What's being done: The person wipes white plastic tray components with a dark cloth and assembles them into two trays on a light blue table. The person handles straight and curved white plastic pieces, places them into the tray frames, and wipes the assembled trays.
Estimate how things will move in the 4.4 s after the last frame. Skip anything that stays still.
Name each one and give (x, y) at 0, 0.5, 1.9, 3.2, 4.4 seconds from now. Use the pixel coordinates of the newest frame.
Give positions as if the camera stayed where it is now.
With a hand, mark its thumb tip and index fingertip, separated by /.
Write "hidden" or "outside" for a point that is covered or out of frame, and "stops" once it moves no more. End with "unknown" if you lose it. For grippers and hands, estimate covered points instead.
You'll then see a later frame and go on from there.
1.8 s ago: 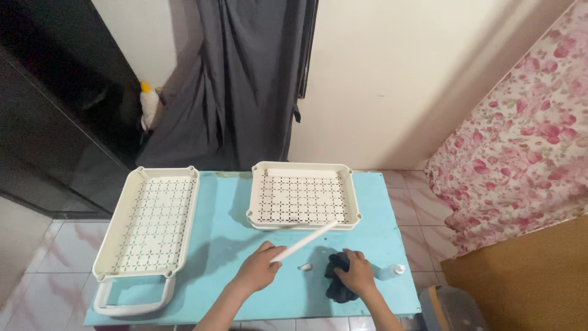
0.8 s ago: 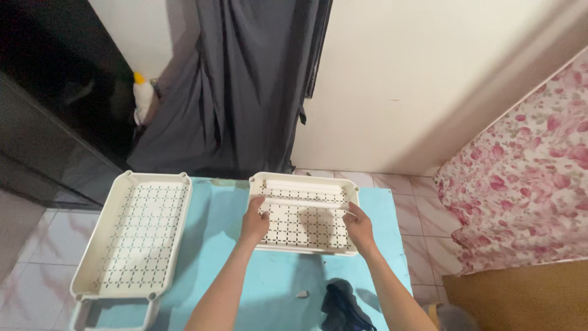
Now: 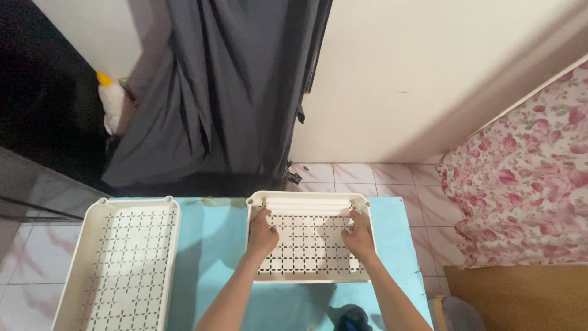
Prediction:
left hand: (273, 228)/(269, 211) (271, 230)/(267, 208) outside outside outside/(308, 329)
right hand: (342, 231)/(351, 211) (346, 234)/(359, 208) outside/(289, 330) outside outside/(355, 314)

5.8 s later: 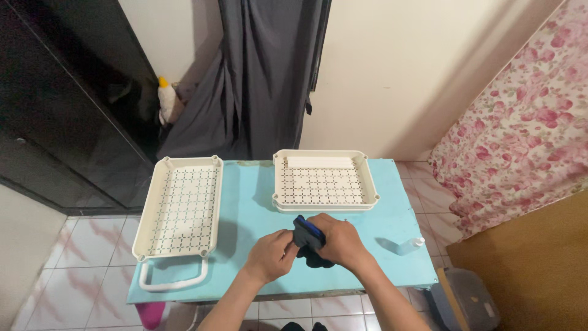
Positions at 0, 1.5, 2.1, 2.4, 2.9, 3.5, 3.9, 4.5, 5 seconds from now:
dark cloth: (311, 242) (316, 248) (324, 246) (336, 244) (333, 231) (325, 226) (312, 240) (341, 248) (332, 237)
curved white plastic handle: hidden hidden (297, 229) (296, 227) (300, 225) (302, 227) (298, 237) (304, 232) (285, 244)
left hand: (297, 245)/(294, 246) (315, 231)/(301, 222) (270, 216)/(273, 238) (255, 221)/(260, 237) (264, 224)/(279, 233) (278, 225)/(285, 237) (292, 233)/(291, 240) (270, 225)/(275, 229) (293, 220)/(298, 232)
right hand: (310, 241)/(307, 225) (311, 246)/(311, 233) (322, 244)/(329, 234) (330, 241)/(327, 232) (332, 231)/(345, 216) (329, 241)/(331, 208) (314, 248)/(312, 222) (333, 243)/(332, 232) (333, 239)/(337, 216)

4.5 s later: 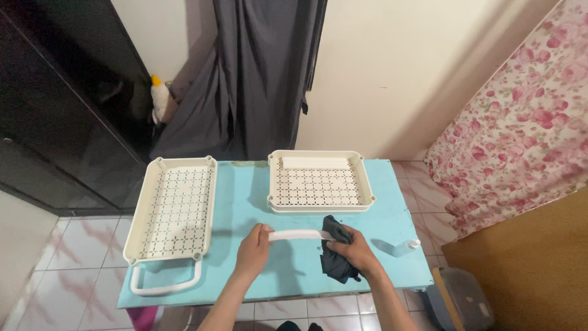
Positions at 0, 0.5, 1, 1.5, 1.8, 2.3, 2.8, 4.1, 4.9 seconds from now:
dark cloth: (336, 250) (327, 239) (322, 230) (308, 263) (357, 258) (364, 260) stops
curved white plastic handle: (300, 234) (280, 246) (293, 249) (287, 220) (291, 232) (316, 224) (318, 194) (315, 186) (315, 186)
left hand: (265, 227)/(270, 231) (288, 222)/(294, 234) (293, 223)/(303, 230) (279, 198)/(290, 202) (278, 213)/(287, 213) (296, 213)/(297, 213) (294, 188)/(290, 188) (306, 203)/(298, 186) (270, 244)/(258, 226)
right hand: (329, 245)/(328, 234) (328, 241)/(333, 218) (326, 242)/(327, 209) (315, 283)/(305, 253) (357, 268)/(358, 243) (350, 228)/(349, 222) (343, 188)/(346, 182) (348, 206)/(355, 192) (319, 237)/(326, 215)

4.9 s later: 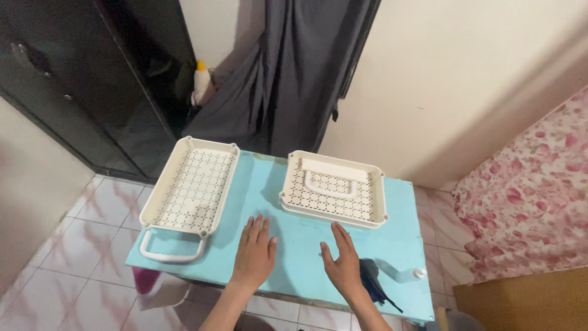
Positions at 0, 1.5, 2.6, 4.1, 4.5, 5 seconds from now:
dark cloth: (371, 281) (371, 281) (364, 282) (325, 250) (322, 258) (320, 240)
curved white plastic handle: (171, 258) (234, 271) (325, 242) (301, 238) (302, 246) (287, 250)
left hand: (274, 240)/(265, 220) (210, 261)/(201, 260) (287, 226)/(297, 240) (276, 210)/(265, 210) (306, 245)/(289, 246) (296, 234)/(293, 251)
right hand: (323, 244)/(334, 224) (266, 251)/(271, 245) (360, 282)/(365, 264) (330, 259)/(331, 234) (326, 263)/(326, 232) (321, 254)/(333, 224)

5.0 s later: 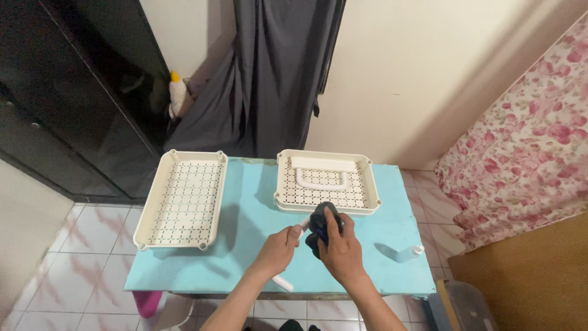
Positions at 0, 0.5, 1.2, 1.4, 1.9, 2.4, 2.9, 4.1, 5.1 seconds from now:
dark cloth: (321, 227) (309, 234) (293, 236) (304, 237) (323, 261) (308, 264) (318, 222) (295, 237) (340, 257)
curved white plastic handle: (290, 241) (290, 249) (317, 225) (313, 231) (293, 229) (287, 213) (301, 226) (295, 210) (321, 250)
left hand: (297, 225)/(295, 243) (292, 237)/(295, 241) (284, 224)/(295, 235) (284, 225)/(289, 239) (264, 207)/(270, 223) (287, 215)/(292, 209) (290, 232)/(298, 227) (288, 212)/(297, 200) (310, 249)/(309, 249)
right hand: (322, 241)/(331, 211) (316, 250)/(310, 221) (296, 253)/(303, 219) (306, 249)/(306, 216) (318, 259)/(314, 243) (309, 261)/(311, 234) (323, 232)/(321, 202) (307, 260)/(295, 230) (334, 265)/(329, 245)

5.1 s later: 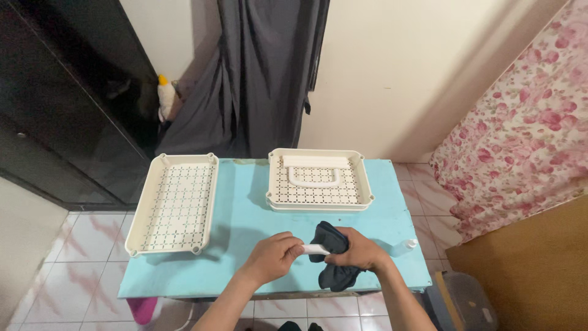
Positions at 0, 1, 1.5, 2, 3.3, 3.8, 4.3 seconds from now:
dark cloth: (334, 255) (366, 259) stops
curved white plastic handle: (312, 249) (333, 226) (324, 190) (314, 189) (314, 179) stops
left hand: (302, 248)/(301, 248) (331, 236)/(337, 215) (300, 188)/(294, 176) (293, 184)/(290, 175) (322, 200)/(310, 177) (262, 208)/(249, 185) (166, 229)/(149, 216)
right hand: (327, 263)/(322, 243) (360, 220)/(359, 215) (350, 187)/(353, 183) (335, 187)/(341, 181) (358, 199)/(373, 177) (301, 206)/(313, 182) (225, 226)/(235, 212)

